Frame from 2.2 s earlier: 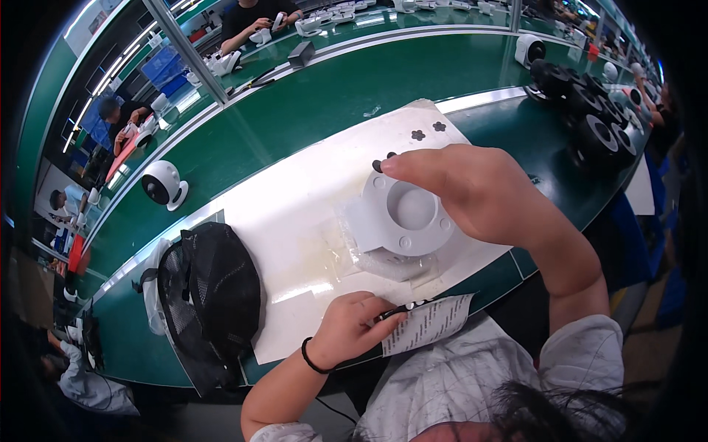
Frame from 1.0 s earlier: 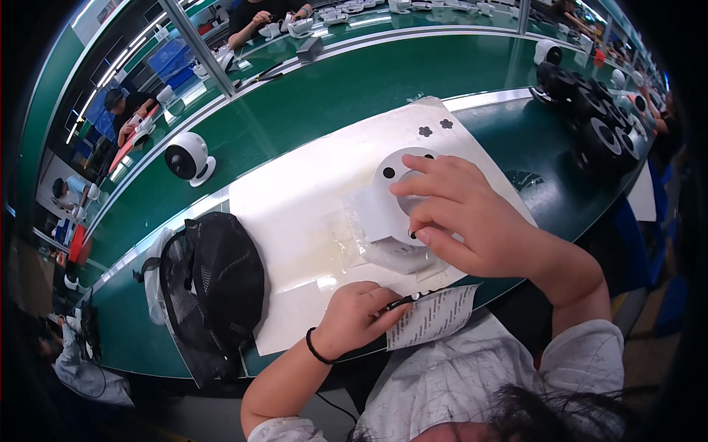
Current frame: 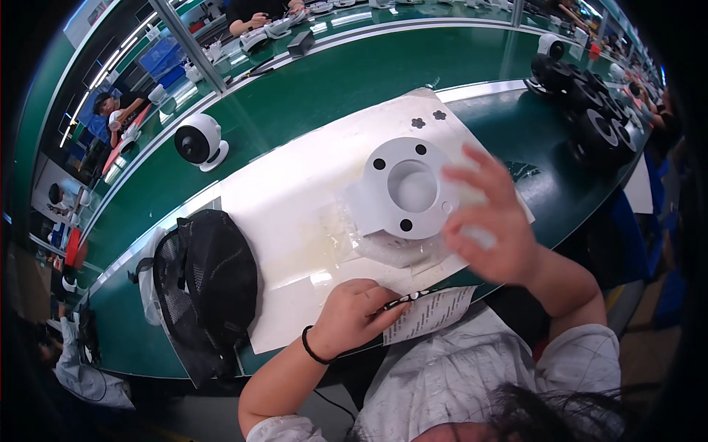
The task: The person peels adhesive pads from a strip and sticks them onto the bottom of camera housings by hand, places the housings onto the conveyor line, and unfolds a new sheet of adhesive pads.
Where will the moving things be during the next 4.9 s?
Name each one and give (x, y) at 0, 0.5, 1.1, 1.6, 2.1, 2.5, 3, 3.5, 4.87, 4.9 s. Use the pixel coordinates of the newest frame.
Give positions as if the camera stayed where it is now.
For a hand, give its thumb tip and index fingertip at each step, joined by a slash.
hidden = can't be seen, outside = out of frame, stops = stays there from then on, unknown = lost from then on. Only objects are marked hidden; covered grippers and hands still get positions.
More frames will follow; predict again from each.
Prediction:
white camera housing: (407, 194) (407, 194) (407, 194) (407, 194) (407, 194) (407, 194) (407, 194) (374, 77) (449, 55) (449, 55)
sheet of black adhesive pads: (428, 313) (416, 316) (404, 318) (396, 320) (389, 320) (385, 321) (381, 324) (378, 322) (356, 331) (355, 330)
small round black adhesive pad: hidden (433, 216) (418, 223) (410, 230) (397, 223) (392, 230) (380, 231) hidden hidden hidden
left hand: (404, 309)/(396, 301) (393, 312)/(385, 303) (378, 313)/(369, 305) (370, 314)/(362, 307) (363, 314)/(355, 307) (358, 315)/(350, 309) (354, 314)/(348, 307) (356, 313)/(351, 308) (338, 321)/(333, 314) (336, 320)/(331, 314)
right hand: (453, 242)/(451, 238) (442, 229)/(446, 222) (417, 236)/(425, 221) (411, 247)/(419, 233) (400, 228)/(403, 221) (403, 235)/(404, 227) (383, 192)/(378, 171) (367, 97)/(371, 98) (291, 173)/(288, 161) (294, 195)/(288, 183)

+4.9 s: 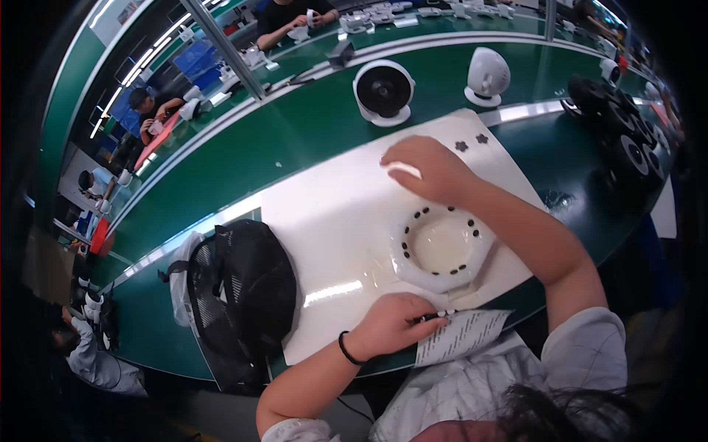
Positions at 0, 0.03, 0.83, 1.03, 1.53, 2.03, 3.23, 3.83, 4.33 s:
sheet of black adhesive pads: (461, 334) (461, 333) (458, 344) (464, 336) (451, 402) (499, 321) (462, 301) stops
left hand: (445, 324)/(435, 318) (444, 324)/(434, 318) (451, 326)/(438, 318) (449, 330)/(429, 325) (439, 437)/(430, 405) (444, 362)/(448, 345) (434, 314)/(426, 289) (439, 316)/(435, 302) (441, 323)/(440, 310)
right hand: (400, 168)/(394, 156) (407, 190)/(400, 177) (469, 328)/(467, 326) (508, 350)/(521, 301) (473, 423)/(449, 394) (616, 227)/(589, 178) (501, 267)/(494, 263) (499, 277)/(495, 274) (501, 282)/(501, 276)

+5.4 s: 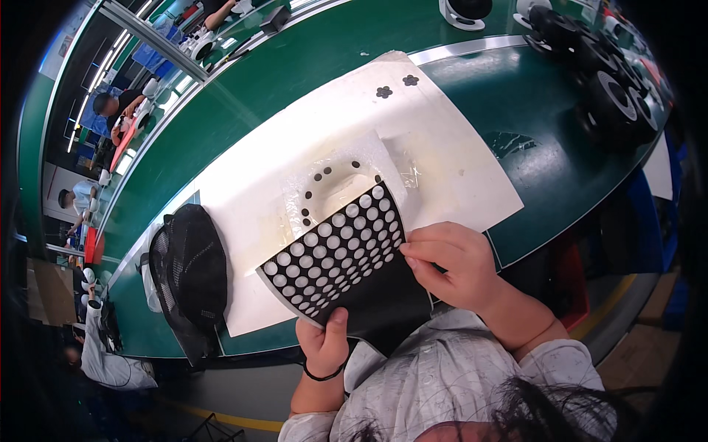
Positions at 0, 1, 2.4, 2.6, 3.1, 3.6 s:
sheet of black adhesive pads: (356, 281) (353, 282) (364, 279) (356, 288) (330, 214) (319, 231)
left hand: (341, 313)/(334, 288) (338, 319)/(328, 288) (344, 299)/(347, 285) (337, 298)/(339, 281) (287, 155)/(272, 137) (268, 158)/(268, 160)
right hand: (415, 259)/(409, 247) (420, 258)/(406, 227) (410, 257)/(425, 266) (408, 263)/(421, 269) (343, 114)/(364, 123) (264, 297)/(245, 281)

